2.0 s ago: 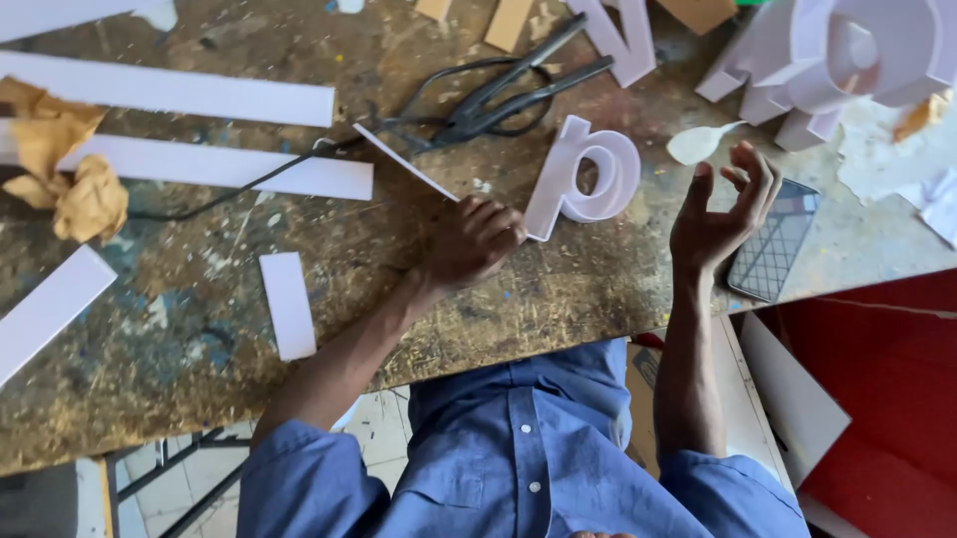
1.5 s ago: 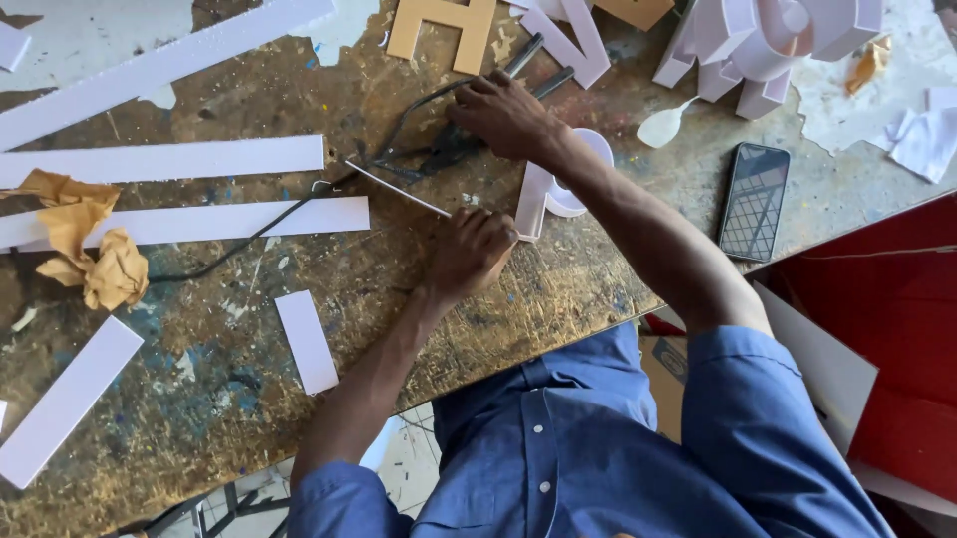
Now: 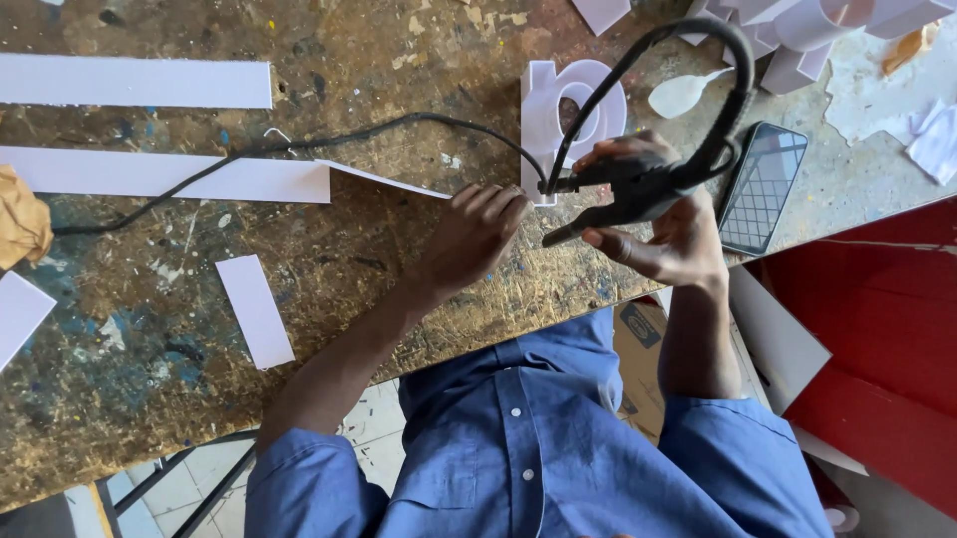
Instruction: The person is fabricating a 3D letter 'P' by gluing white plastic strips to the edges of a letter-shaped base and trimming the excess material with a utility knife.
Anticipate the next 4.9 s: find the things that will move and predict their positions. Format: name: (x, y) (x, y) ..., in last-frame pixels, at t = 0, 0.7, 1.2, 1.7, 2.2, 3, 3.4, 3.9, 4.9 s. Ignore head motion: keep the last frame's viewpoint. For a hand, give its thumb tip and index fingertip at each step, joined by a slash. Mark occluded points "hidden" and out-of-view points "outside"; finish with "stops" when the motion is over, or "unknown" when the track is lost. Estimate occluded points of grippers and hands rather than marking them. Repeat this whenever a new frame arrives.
black corded flat iron: (636, 191) (658, 215) (634, 198) (628, 209) (623, 203) (625, 174) (618, 184) (622, 204) (605, 184)
white plastic strip: (419, 190) (433, 211) (430, 207) (435, 208) (436, 207) (439, 209) (437, 209) (432, 201) (432, 182)
left hand: (507, 215)/(524, 210) (520, 230)/(537, 207) (523, 218)/(532, 206) (530, 215)/(537, 202) (531, 214)/(539, 197) (534, 221)/(555, 177) (546, 220)/(558, 176) (538, 205)/(555, 175) (542, 195)/(542, 172)
right hand: (573, 230)/(585, 203) (589, 242)/(605, 172) (582, 225)/(605, 157) (578, 229)/(598, 168) (572, 220)/(589, 162) (575, 194)/(602, 146) (573, 196)/(593, 159) (570, 241)/(587, 166) (567, 225)/(583, 168)

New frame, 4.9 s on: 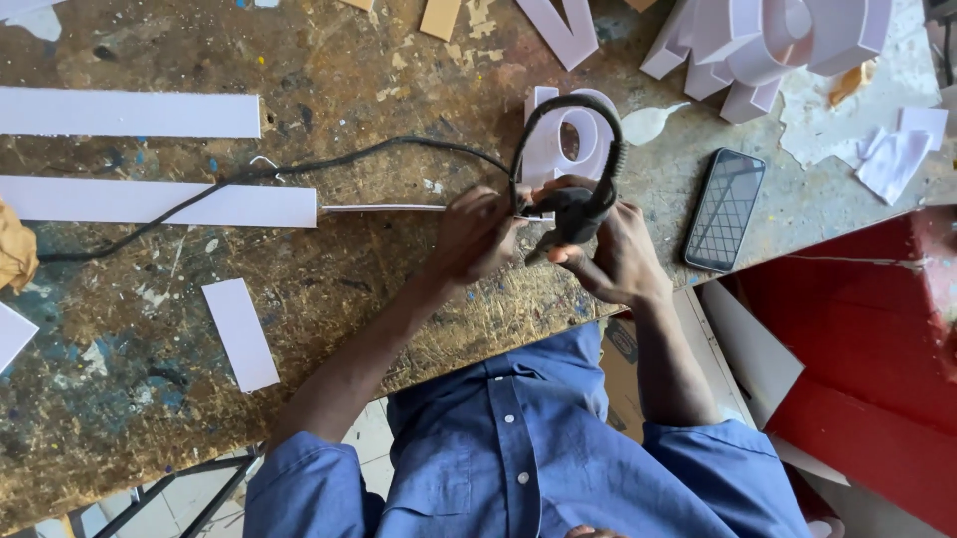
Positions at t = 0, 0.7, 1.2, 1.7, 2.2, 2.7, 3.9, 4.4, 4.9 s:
black corded flat iron: (576, 212) (585, 223) (580, 219) (577, 203) (574, 217) (581, 208) hidden (340, 114) (340, 114)
white 3D letter P: (562, 143) (562, 143) (562, 143) (562, 143) (562, 143) (562, 143) (562, 143) (527, 143) (470, 167)
white plastic strip: (416, 208) (423, 186) (423, 181) (426, 183) (423, 182) (429, 168) (423, 212) (443, 194) (411, 214)
left hand: (522, 219)/(521, 198) (526, 217)/(532, 194) (537, 215)/(537, 195) (537, 227)/(531, 200) (534, 222)/(530, 200) (492, 222)/(537, 183) (514, 212)/(533, 170) (519, 224)/(541, 218) (500, 230)/(520, 219)
right hand: (541, 250)/(556, 196) (544, 241)/(558, 213) (543, 245)/(560, 213) (552, 234)/(557, 218) (553, 256)/(544, 241) (556, 235)/(560, 218) unknown

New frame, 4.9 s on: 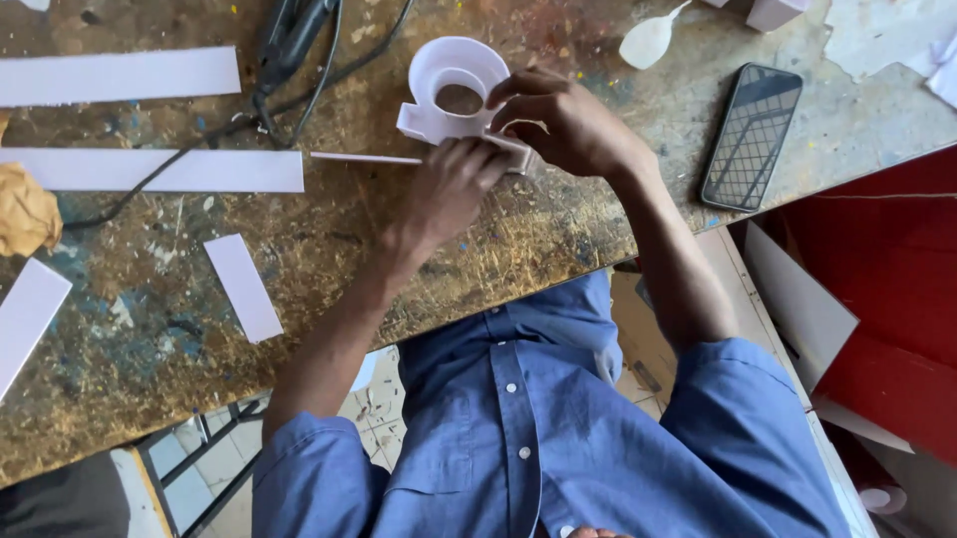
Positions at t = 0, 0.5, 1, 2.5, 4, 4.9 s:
white 3D letter P: (459, 105) (447, 110) (456, 104) (480, 93) (487, 92) (491, 93)
white plastic strip: (401, 160) (397, 141) (405, 132) (428, 126) (431, 121) (435, 110)
left hand: (496, 174)/(517, 159) (482, 162)/(499, 157) (497, 170)/(510, 161) (519, 165)/(536, 156) (516, 171)/(538, 164) (518, 174)/(530, 168)
right hand: (501, 130)/(494, 129) (528, 164)/(510, 150) (537, 152)/(504, 156) (568, 145)/(533, 147) (557, 164)/(545, 151) (554, 174)/(547, 157)

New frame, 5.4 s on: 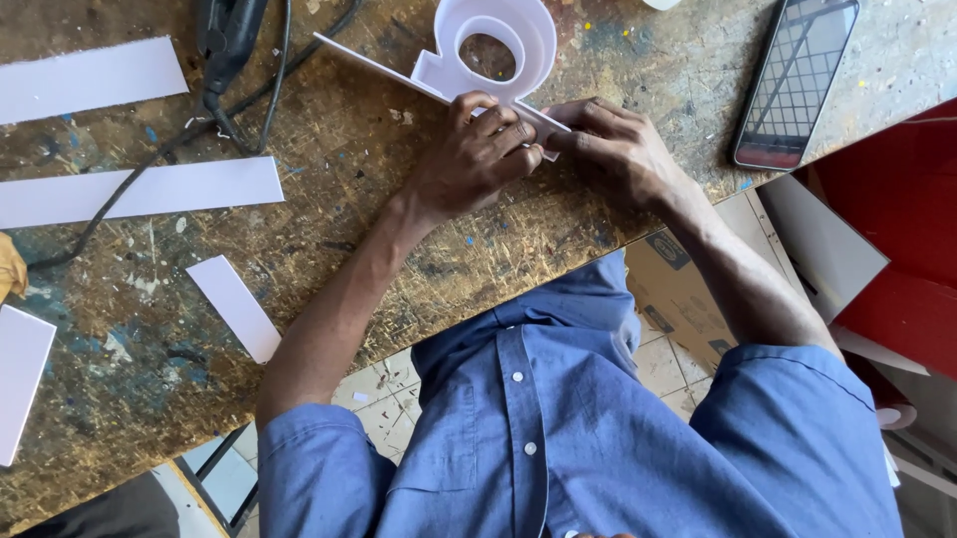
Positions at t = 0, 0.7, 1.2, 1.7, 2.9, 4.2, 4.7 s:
small white glue bottle: (661, 3) outside (687, 43) (599, 79) (577, 94) outside outside
left hand: (510, 154)/(539, 154) (516, 160)/(535, 153) (502, 162)/(527, 156) (517, 159)/(517, 163) (525, 151)/(518, 156) (490, 151)/(522, 145) (515, 150)/(530, 129)
right hand: (562, 148)/(545, 135) outside (669, 77)/(703, 30) (568, 127)/(572, 90) (559, 124)/(558, 99) (639, 29)/outside (564, 141)/(567, 144)

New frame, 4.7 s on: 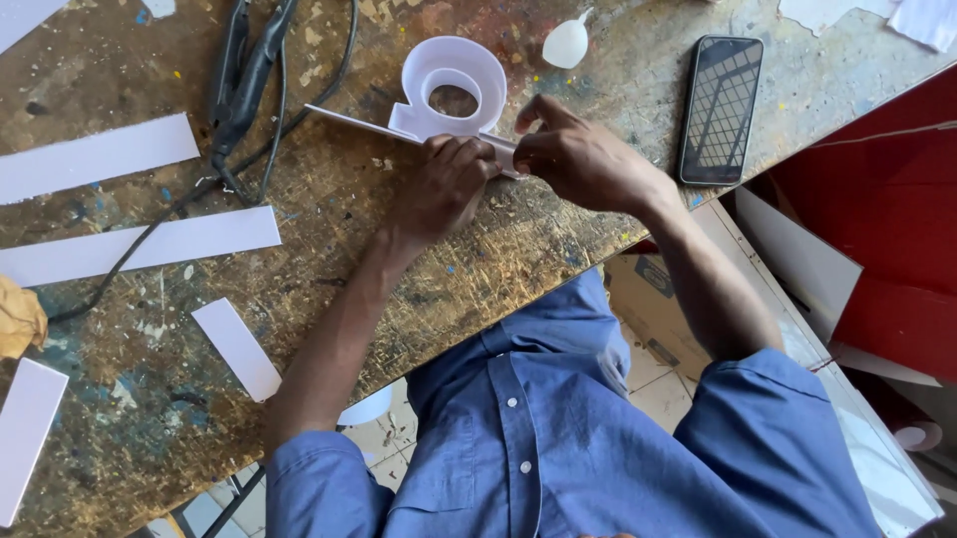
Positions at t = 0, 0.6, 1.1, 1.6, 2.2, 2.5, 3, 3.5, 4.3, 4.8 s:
white 3D letter P: (452, 105) (450, 84) (451, 83) (451, 80) (454, 82) (450, 86) (445, 96) (444, 93) (444, 97) (445, 104)
small white glue bottle: (565, 43) (565, 43) (565, 43) (565, 43) (565, 43) (565, 43) (565, 43) (565, 43) (557, 41) (553, 109)
left hand: (486, 186)/(496, 166) (492, 150)/(499, 145) (491, 152)/(498, 144) (489, 152)/(501, 148) (447, 134)/(459, 130) (442, 139)/(453, 139) (445, 148)/(453, 142) (446, 150)/(454, 144) (444, 149)/(454, 143) (443, 160)/(452, 153)
right hand: (521, 170)/(526, 173) (538, 137)/(526, 147) (535, 138)/(526, 149) (530, 141)/(508, 142) (520, 141)/(511, 143) (519, 139)/(503, 142) (515, 140)/(498, 141) (513, 139)/(497, 142) (558, 62)/(561, 22) (548, 131)/(560, 88)

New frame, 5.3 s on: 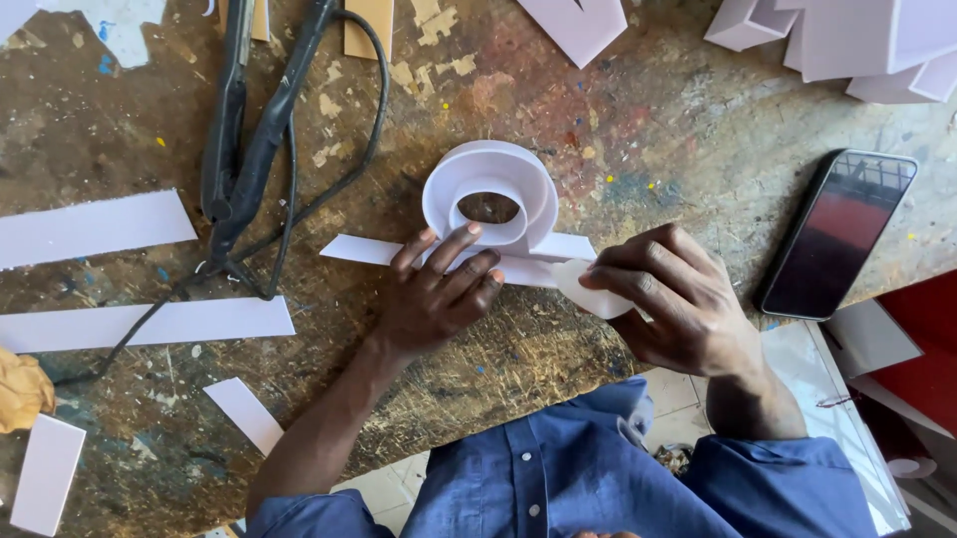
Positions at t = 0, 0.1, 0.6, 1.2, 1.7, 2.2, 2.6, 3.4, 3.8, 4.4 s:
white 3D letter P: (493, 215) (493, 214) (493, 214) (493, 213) (496, 213) (494, 215) (496, 221) (504, 219) (509, 208) (501, 196)
white plastic strip: (441, 262) (440, 261) (441, 261) (442, 260) (442, 260) (443, 261) (451, 264) (473, 272) (489, 269) (481, 258)
small white glue bottle: (594, 287) (591, 284) (598, 282) (570, 282) (607, 288) (533, 281) (665, 249) (680, 188) hidden hidden
left hand: (493, 272)/(495, 277) (494, 274)/(495, 279) (498, 275)/(496, 278) (498, 273)/(496, 276) (484, 270)/(493, 276) (483, 271)/(484, 284) (485, 271)/(487, 280) (504, 261)/(513, 265) (521, 244)/(527, 251) (518, 243)/(527, 247)
right hand: (594, 284)/(589, 282) (593, 283)/(587, 280) (601, 284)/(591, 276) (570, 289)/(564, 277) (593, 299)/(591, 272) (551, 302)/(532, 273) (660, 279)/(705, 249) (640, 241)/(647, 238) (588, 224)/(576, 229) (596, 218)/(572, 217)

